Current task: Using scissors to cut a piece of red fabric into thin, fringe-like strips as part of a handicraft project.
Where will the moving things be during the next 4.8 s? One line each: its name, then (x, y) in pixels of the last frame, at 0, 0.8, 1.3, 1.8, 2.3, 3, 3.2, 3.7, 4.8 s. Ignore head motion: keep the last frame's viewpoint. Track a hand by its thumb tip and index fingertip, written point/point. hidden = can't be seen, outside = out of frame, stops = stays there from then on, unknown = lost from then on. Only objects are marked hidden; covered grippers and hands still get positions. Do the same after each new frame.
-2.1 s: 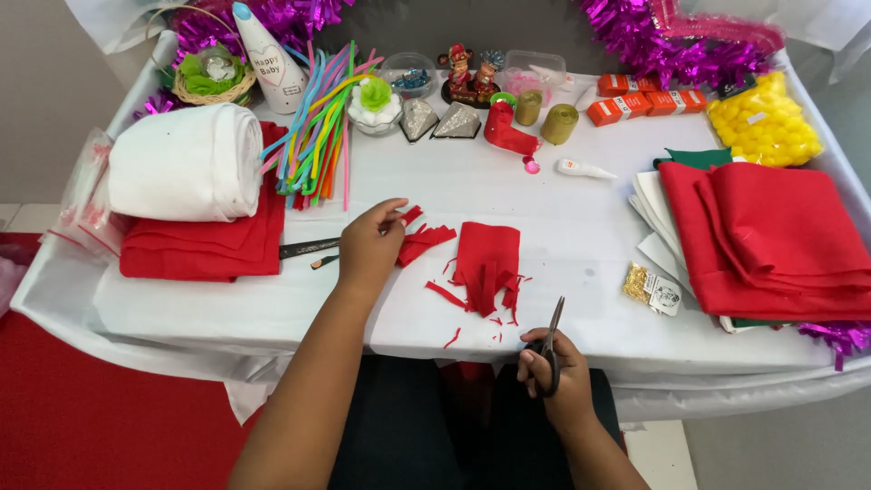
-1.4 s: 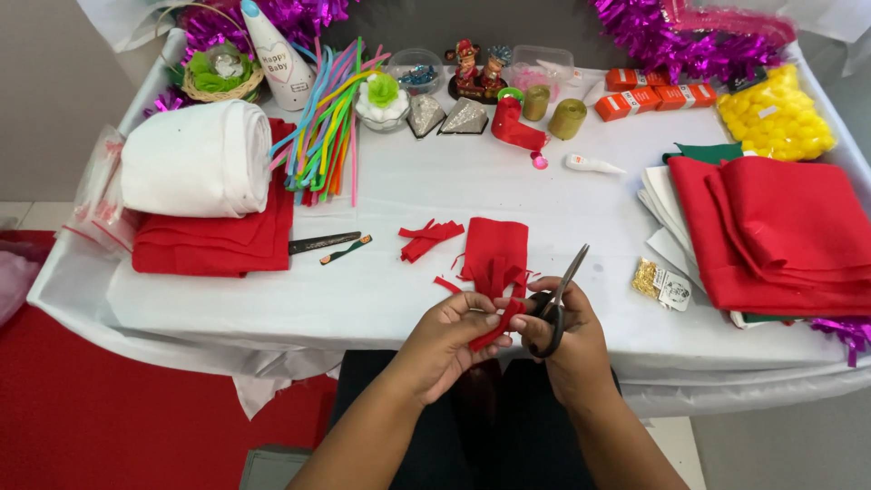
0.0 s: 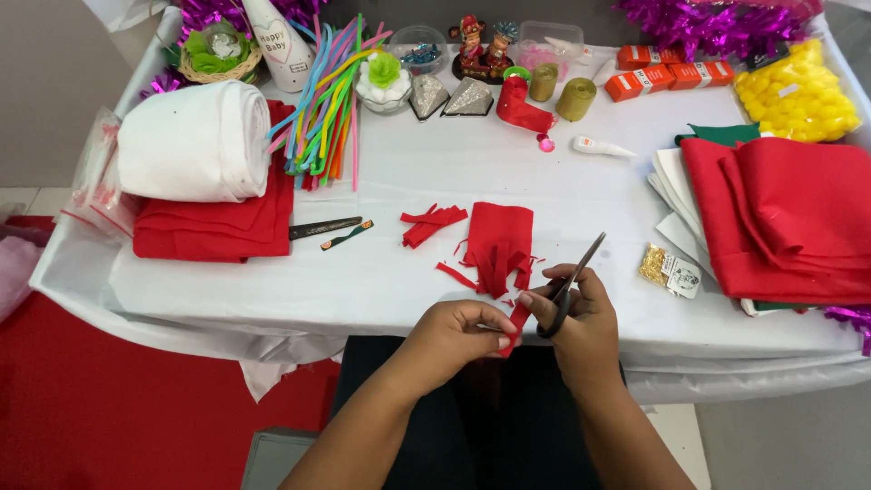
black-handled scissors: (566, 287) (571, 306) (547, 353) (546, 360) (542, 357) (556, 323) (554, 311) (532, 321) (541, 296)
thin red fabric strip: (514, 327) (508, 303) (506, 310) (510, 319) (504, 319) (493, 317) (488, 313) (496, 325) (488, 328)
left hand: (510, 341)/(516, 327) (501, 320)/(512, 305) (493, 330)/(505, 311) (501, 338)/(513, 317) (496, 336)/(510, 317) (501, 327)/(505, 292) (496, 325)/(493, 290) (506, 338)/(492, 330) (495, 333)/(494, 313)
right hand: (516, 294)/(544, 278) (528, 317)/(546, 295) (525, 378)/(532, 361) (523, 381)/(531, 367) (520, 379)/(528, 366) (519, 335)/(535, 314) (515, 328)/(531, 304) (509, 327)/(517, 301) (508, 317)/(518, 291)

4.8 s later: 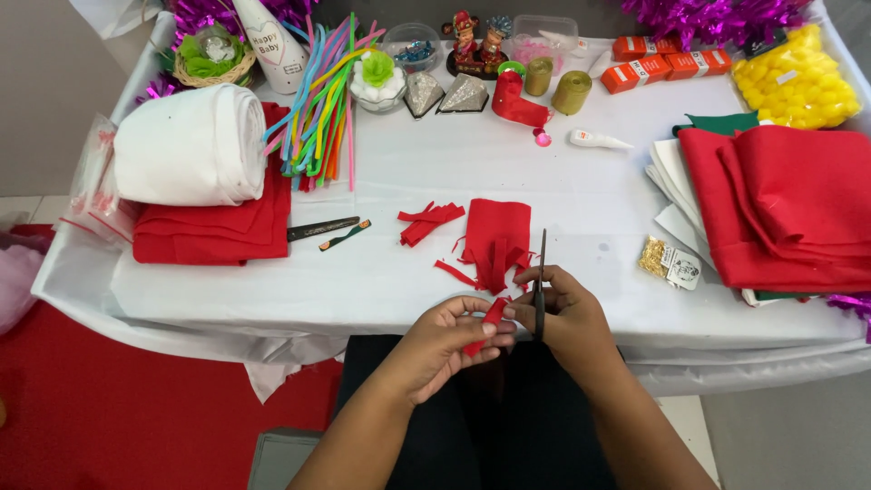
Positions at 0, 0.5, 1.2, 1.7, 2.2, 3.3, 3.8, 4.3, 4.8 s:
black-handled scissors: (539, 290) (581, 277) (578, 281) (579, 283) (589, 283) (591, 283) (590, 285) (543, 342) (542, 351)
thin red fabric strip: (487, 324) (408, 268) (395, 271) stops
thin red fabric strip: hidden hidden hidden hidden (396, 256) (392, 270) (388, 260) (465, 313) (487, 339)
left hand: (494, 328)/(493, 308) (401, 270)/(406, 258) (398, 278)/(385, 266) (505, 271)/(502, 262) (381, 260)/(378, 240) (375, 272)/(385, 254) (376, 257)/(394, 248) (467, 316)/(483, 298) (481, 347)/(511, 324)
right hand: (507, 312)/(516, 285) (540, 289)/(554, 272) (538, 289)/(551, 274) (537, 293)/(551, 277) (548, 295)/(560, 276) (551, 294)/(562, 277) (551, 295)/(562, 278) (526, 369)/(532, 346) (530, 384)/(531, 358)

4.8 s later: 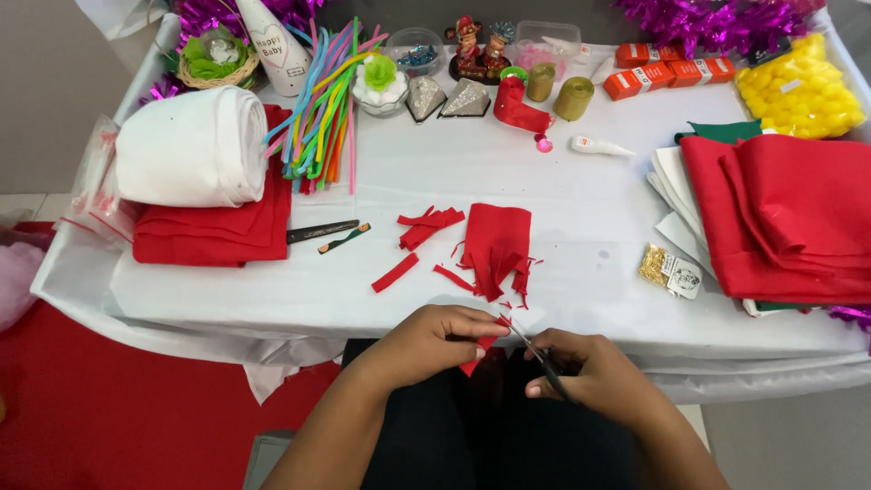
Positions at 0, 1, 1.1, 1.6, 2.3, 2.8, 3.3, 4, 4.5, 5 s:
black-handled scissors: (540, 358) (544, 358) (541, 360) (539, 361) (534, 353) (516, 357) stops
thin red fabric strip: (485, 346) (483, 344) (484, 344) (484, 348) (477, 301) (478, 295) (484, 297) stops
left hand: (478, 354)/(508, 331) (478, 352)/(508, 330) (478, 353)/(508, 331) (478, 355)/(510, 334) (474, 306)/(484, 275) (479, 311)/(471, 267) (489, 317)/(479, 274) (488, 319)/(477, 270) (494, 325)/(487, 277) (492, 319)/(481, 273)
right hand: (527, 392)/(529, 365) (535, 390)/(537, 365) (532, 396)/(534, 371) (526, 392)/(528, 365) (513, 376)/(520, 361) (495, 377)/(503, 364) stops

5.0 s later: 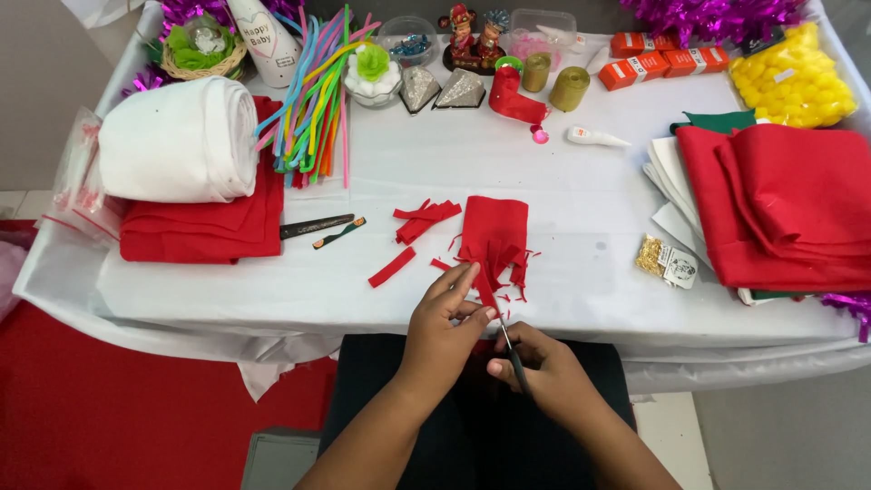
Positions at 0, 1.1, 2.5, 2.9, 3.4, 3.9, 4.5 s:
black-handled scissors: (510, 351) (507, 351) (510, 350) (527, 337) (509, 350) (510, 351) (519, 344)
left hand: (491, 311)/(479, 265) (487, 309)/(473, 264) (494, 314)/(481, 270) (469, 299)/(473, 264) (489, 309)/(485, 273) stops
right hand: (488, 366)/(500, 358) (484, 367)/(499, 361) (484, 361)/(500, 355) (505, 338)/(508, 346) (485, 362)/(498, 357) (483, 362)/(499, 357) (493, 349)/(500, 346)

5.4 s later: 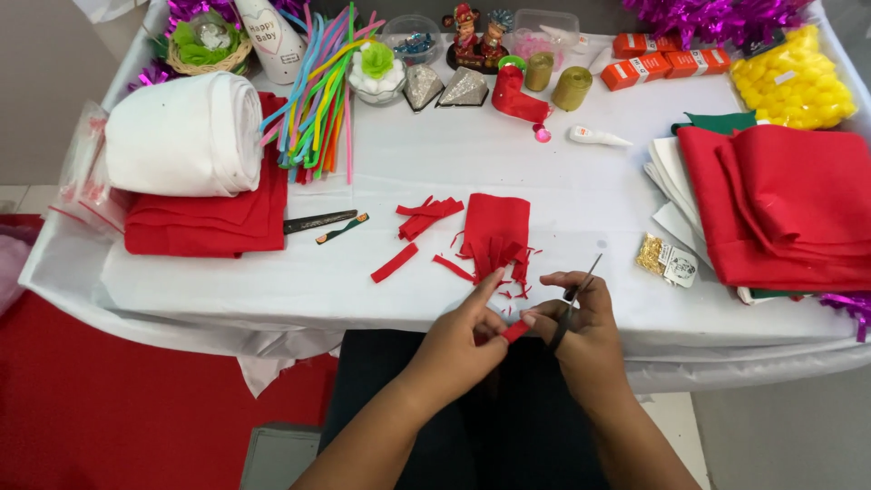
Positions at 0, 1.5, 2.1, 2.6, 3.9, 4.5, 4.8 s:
black-handled scissors: (570, 306) (502, 350) (501, 349) (517, 342) (513, 352) (512, 345) (522, 345)
thin red fabric strip: (512, 332) (473, 283) (475, 283) (476, 288) (502, 315) (500, 314) (472, 293)
left hand: (505, 342)/(502, 266) (479, 305)/(474, 267) (482, 307)/(477, 269) (466, 292)/(476, 272) (499, 319)/(506, 296) (498, 318)/(504, 294) (472, 301)/(450, 250)
right hand: (529, 318)/(559, 288) (476, 367)/(489, 359) (475, 367)/(489, 358) (492, 353)/(499, 350) (484, 357)/(492, 352) (484, 353)/(488, 339) (501, 347)/(498, 338)

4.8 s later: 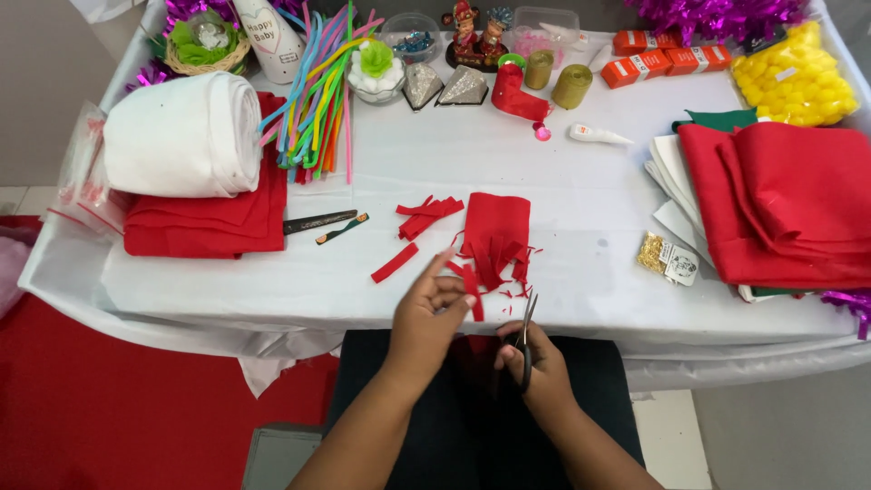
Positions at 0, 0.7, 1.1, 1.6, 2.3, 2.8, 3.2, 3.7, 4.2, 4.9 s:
thin red fabric strip: (472, 291) (402, 247) (396, 258) stops
left hand: (473, 300)/(451, 249) (384, 244)/(370, 213) (366, 259)/(363, 218) (396, 267)/(391, 254) (396, 264)/(387, 233) (393, 264)/(393, 244) (396, 262)/(385, 252) (426, 271)/(437, 262) (488, 255)/(482, 262) (478, 266)/(476, 275)

